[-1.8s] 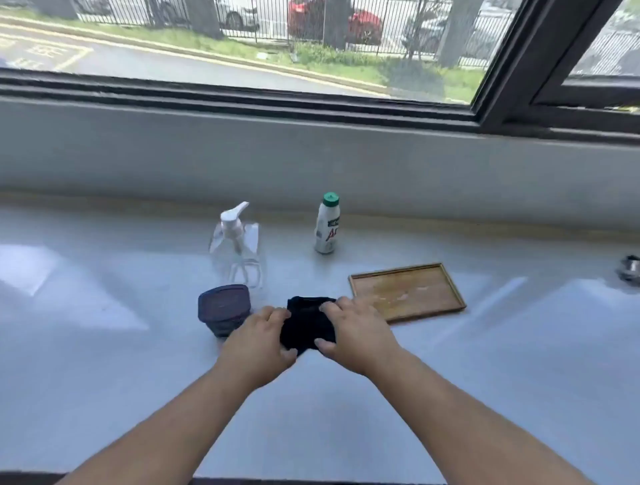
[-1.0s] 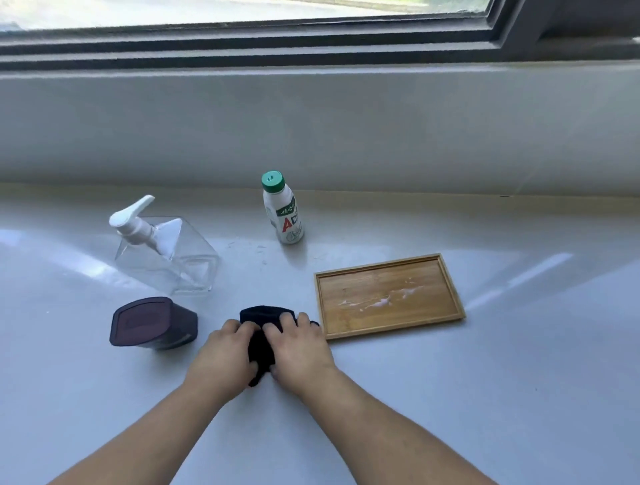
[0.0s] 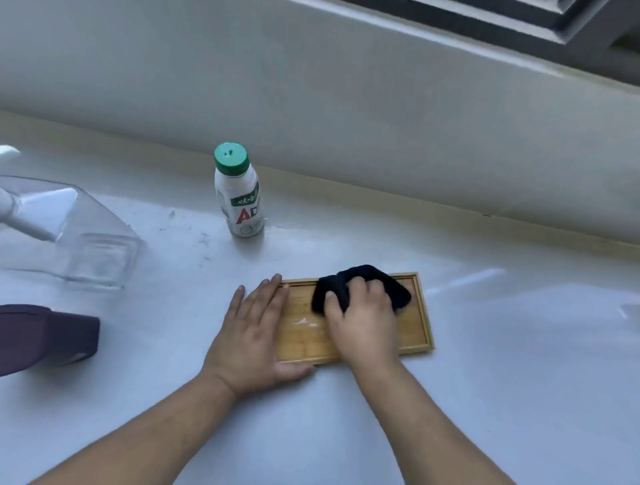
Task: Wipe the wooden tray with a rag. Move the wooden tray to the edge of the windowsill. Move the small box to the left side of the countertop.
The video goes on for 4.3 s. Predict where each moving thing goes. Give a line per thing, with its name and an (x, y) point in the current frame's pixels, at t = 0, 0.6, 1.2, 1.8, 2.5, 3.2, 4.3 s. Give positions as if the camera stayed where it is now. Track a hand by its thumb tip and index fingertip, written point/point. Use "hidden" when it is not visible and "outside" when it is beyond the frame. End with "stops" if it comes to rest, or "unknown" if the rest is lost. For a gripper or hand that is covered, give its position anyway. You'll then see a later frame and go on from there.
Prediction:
dark navy rag: (360, 289) (309, 320) (282, 350) (211, 382) stops
wooden tray: (345, 320) (358, 315) (352, 327) (348, 326) (469, 264) (461, 239) (461, 239)
small box with purple lid: (42, 338) (42, 338) (42, 338) (42, 338) (42, 338) (42, 338) outside
left hand: (312, 367)/(283, 288) (302, 355)/(286, 289) (243, 351)/(254, 309) (298, 329)/(287, 305) (432, 252)/(432, 248) (354, 302)/(333, 268) outside
right hand: (331, 298)/(349, 298) (295, 351)/(303, 342) (254, 394)/(271, 382) (427, 304)/(431, 304) (575, 261)/(542, 267) (440, 322)/(446, 294) (4, 392)/(46, 338)

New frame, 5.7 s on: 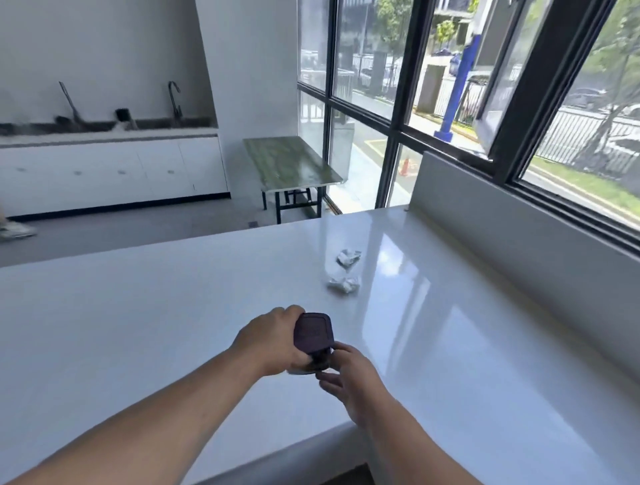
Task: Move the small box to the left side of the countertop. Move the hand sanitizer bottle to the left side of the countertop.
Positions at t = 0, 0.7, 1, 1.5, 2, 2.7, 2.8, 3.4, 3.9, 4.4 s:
small box with purple lid: (313, 340) (246, 281) (243, 286) (238, 291) stops
left hand: (314, 358)/(307, 325) (254, 283)/(241, 274) (250, 290)/(234, 273) (282, 251)/(280, 236) (586, 479)/(594, 416) outside outside outside outside outside
right hand: (330, 364)/(323, 348) (258, 294)/(251, 296) (252, 297)/(251, 296) (319, 264)/(340, 252) outside unknown

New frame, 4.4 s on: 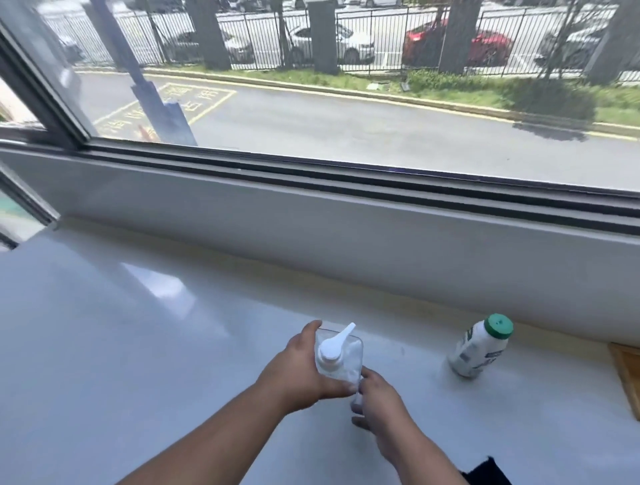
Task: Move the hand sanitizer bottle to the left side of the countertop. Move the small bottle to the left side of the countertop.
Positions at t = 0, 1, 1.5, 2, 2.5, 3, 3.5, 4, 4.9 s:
clear pump sanitizer bottle: (339, 364) hidden outside outside outside stops
right hand: (360, 389)/(346, 367) outside outside outside outside unknown

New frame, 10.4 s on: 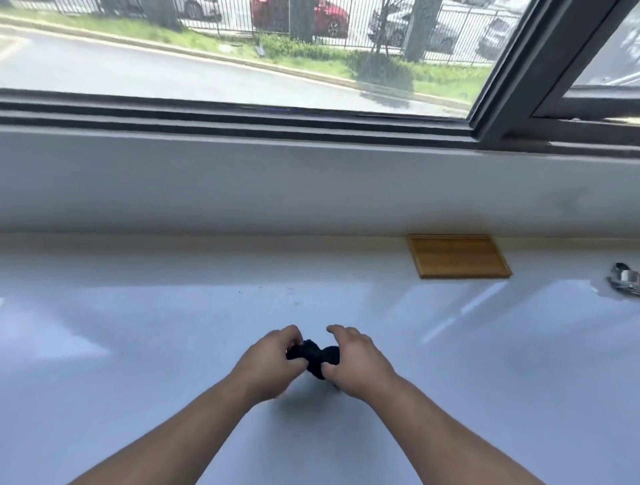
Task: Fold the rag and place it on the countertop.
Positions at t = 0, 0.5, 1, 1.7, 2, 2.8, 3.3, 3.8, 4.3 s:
dark navy rag: (315, 358) (293, 299) (326, 231) (305, 229) (249, 239) (330, 259) (339, 223) (320, 233) (315, 278)
left hand: (299, 361)/(299, 357) (214, 250)/(215, 240) (265, 152)/(276, 165) (195, 142)/(192, 182) (269, 268)/(276, 295) (248, 217)/(246, 217) (235, 180)/(240, 209) (215, 199)/(223, 185) (302, 202)/(283, 208)
right hand: (325, 365)/(329, 327) (271, 288)/(301, 279) (379, 213)/(386, 217) (393, 113)/(324, 156) outside/(222, 52) (426, 182)/(401, 189) (444, 152)/(432, 134) (428, 183)/(420, 175) (345, 201)/(339, 211)

